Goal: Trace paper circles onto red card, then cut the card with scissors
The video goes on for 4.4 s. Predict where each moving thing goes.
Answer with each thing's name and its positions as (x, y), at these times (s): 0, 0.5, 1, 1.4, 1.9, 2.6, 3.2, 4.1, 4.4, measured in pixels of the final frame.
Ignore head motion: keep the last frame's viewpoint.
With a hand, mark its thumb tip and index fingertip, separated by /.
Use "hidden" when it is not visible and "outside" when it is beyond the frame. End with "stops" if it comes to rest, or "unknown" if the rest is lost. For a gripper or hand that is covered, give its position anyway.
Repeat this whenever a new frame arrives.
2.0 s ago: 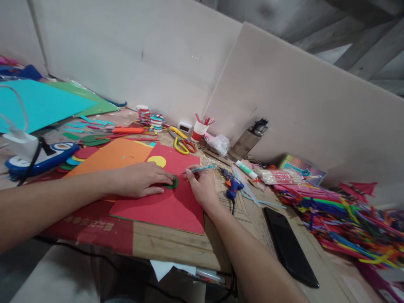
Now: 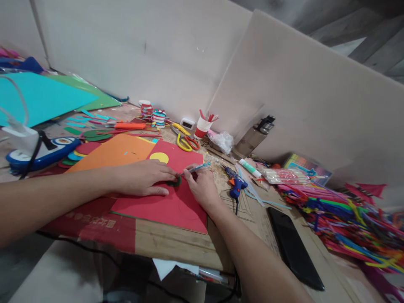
left hand: (169, 193)/(179, 183) (169, 193)/(178, 185) (168, 194)/(177, 186) (167, 194)/(177, 185) (166, 183)/(174, 186) (161, 178)/(169, 183) (160, 179)/(171, 184) (158, 185)/(174, 187) (162, 184)/(174, 189)
right hand: (185, 169)/(182, 174) (186, 171)/(183, 177) (186, 174)/(184, 181) (184, 176)/(183, 184) (180, 177)/(180, 186) (174, 176)/(171, 182) (175, 177)/(172, 186) (189, 169)/(188, 180) (190, 165)/(189, 176)

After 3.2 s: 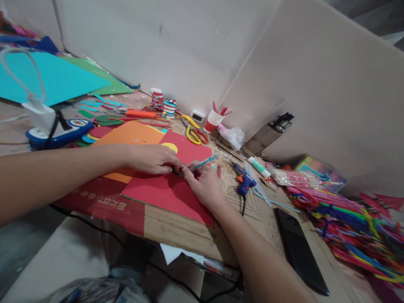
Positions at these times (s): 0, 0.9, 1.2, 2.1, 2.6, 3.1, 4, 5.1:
teal pen: (201, 164) (212, 161) (213, 158) (208, 157) (206, 157) (199, 153) (198, 149) (201, 152)
left hand: (169, 169)/(179, 175) (168, 175)/(182, 178) (172, 174)/(182, 180) (183, 197)/(185, 176) (183, 197)/(186, 176) (182, 204)/(187, 173) (181, 205)/(185, 175) (183, 198)/(183, 178)
right hand: (185, 169)/(181, 177) (199, 161)/(197, 172) (201, 158)/(199, 169) (195, 158)/(193, 167) (194, 157)/(192, 166) (187, 154)/(186, 162) (187, 149)/(185, 159) (190, 153)/(188, 162)

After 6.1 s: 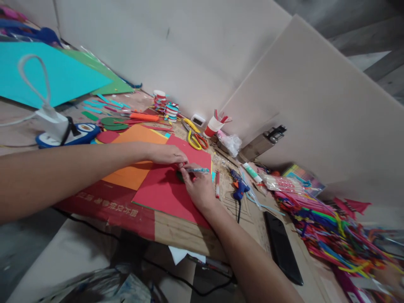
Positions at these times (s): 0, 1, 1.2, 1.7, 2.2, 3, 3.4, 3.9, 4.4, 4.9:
teal pen: (196, 170) (195, 169) (196, 171) (199, 174) (206, 176) (212, 174) (215, 172) (217, 175) (223, 175) (224, 175)
dark green paper circle: (181, 174) (179, 175) (180, 175) (182, 178) (184, 178) (185, 177) (185, 177) (186, 177) (169, 193) (168, 194)
left hand: (185, 160)/(181, 170) (179, 168)/(182, 172) (176, 171)/(182, 173) (178, 174)/(183, 174) (178, 177)/(187, 176) (175, 178)/(185, 181) (176, 178)/(186, 180) (178, 178)/(187, 179) (177, 188)/(168, 192) (175, 154)/(177, 146)
right hand: (183, 169)/(180, 169) (182, 170)/(178, 174) (182, 172)/(179, 176) (185, 175)/(182, 179) (193, 177)/(188, 185) (198, 175)/(195, 184) (203, 172)/(199, 181) (206, 172)/(203, 182) (211, 173)/(206, 181) (211, 173)/(205, 179)

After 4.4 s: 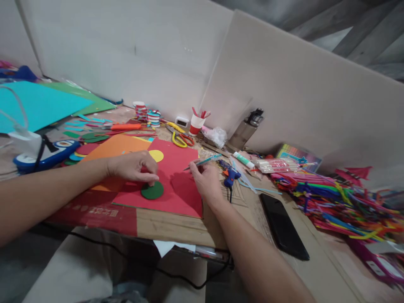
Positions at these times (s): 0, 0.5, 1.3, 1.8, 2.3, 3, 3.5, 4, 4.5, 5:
teal pen: (203, 162) (204, 162) (138, 213) (140, 227) (140, 232) (164, 207) (163, 207) (211, 161) (207, 162) (204, 162)
dark green paper circle: (152, 189) (152, 190) (150, 192) (148, 202) (149, 205) (151, 203) (161, 197) (163, 198) (164, 198) (159, 191)
yellow paper circle: (155, 156) (155, 156) (152, 158) (148, 139) (148, 140) (145, 138) (148, 146) (147, 151) stops
left hand: (157, 181)/(149, 188) (157, 153)/(159, 147) (157, 155)/(156, 152) (153, 134)/(148, 138) (153, 136)/(150, 138) (151, 138)/(150, 134) (151, 145)/(154, 139) (159, 162)/(161, 161) (156, 203)/(166, 204) (154, 197)/(162, 200)
right hand: (191, 162)/(189, 171) (191, 162)/(188, 170) (138, 215)/(143, 196) (143, 225)/(143, 209) (148, 222)/(142, 211) (160, 199)/(154, 191) (165, 200)/(157, 196) (205, 155)/(193, 159) (199, 156)/(189, 160) (197, 157)/(187, 163)

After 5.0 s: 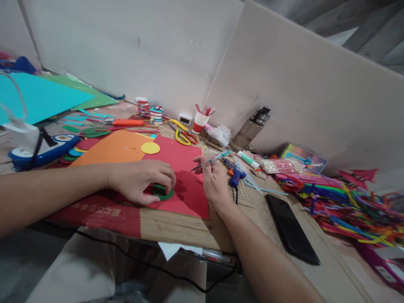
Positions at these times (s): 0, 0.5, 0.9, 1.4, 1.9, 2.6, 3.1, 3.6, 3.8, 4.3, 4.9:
teal pen: (211, 161) (230, 157) (234, 156) (241, 157) (238, 155) (236, 158) (231, 159) (228, 157) (226, 158) (197, 168) (172, 202)
yellow paper circle: (150, 147) (150, 147) (150, 147) (150, 147) (150, 147) (150, 147) (150, 147) (148, 146) (147, 145) (144, 139) (143, 137)
left hand: (159, 197)/(167, 200) (161, 197)/(165, 196) (161, 199)/(165, 197) (163, 140)/(157, 150) (168, 166)/(164, 169) (166, 174)/(163, 177) (155, 139)/(156, 133) unknown
right hand: (204, 155)/(193, 161) (238, 146)/(217, 150) (243, 147)/(223, 150) (244, 147)/(226, 150) (236, 147)/(224, 150) (235, 149)/(224, 153) (230, 148)/(218, 155) (225, 147)/(214, 156) (225, 148)/(214, 156) (188, 171)/(182, 166) (164, 209)/(161, 195)

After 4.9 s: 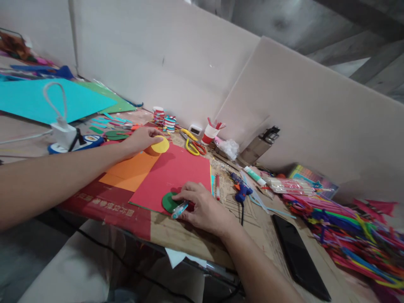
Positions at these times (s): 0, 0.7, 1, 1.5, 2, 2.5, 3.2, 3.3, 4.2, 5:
teal pen: (180, 210) (191, 201) (220, 180) (220, 179) (219, 179) (219, 180) (248, 175) (246, 177) (256, 180) (231, 181)
dark green paper circle: (172, 202) (178, 189) (202, 175) (202, 174) (202, 174) (201, 175) (220, 164) (217, 164) (161, 132) (162, 137)
yellow paper circle: (160, 145) (164, 148) (174, 178) (172, 196) stops
left hand: (165, 140)/(165, 139) (170, 144)/(170, 143) (179, 171)/(179, 168) (177, 187)/(178, 184) (169, 194)/(175, 191) (168, 196)/(174, 191) (180, 163)/(178, 162) (183, 158)/(185, 154) (166, 132)/(161, 136) (167, 138)/(158, 140)
right hand: (172, 215)/(170, 201) (186, 193)/(181, 197) (211, 171)/(208, 176) (212, 171)/(208, 175) (212, 171)/(208, 176) (211, 172)/(207, 177) (231, 163)/(226, 166) (230, 163)/(223, 166) (262, 161)/(242, 162) (220, 166)/(214, 167)

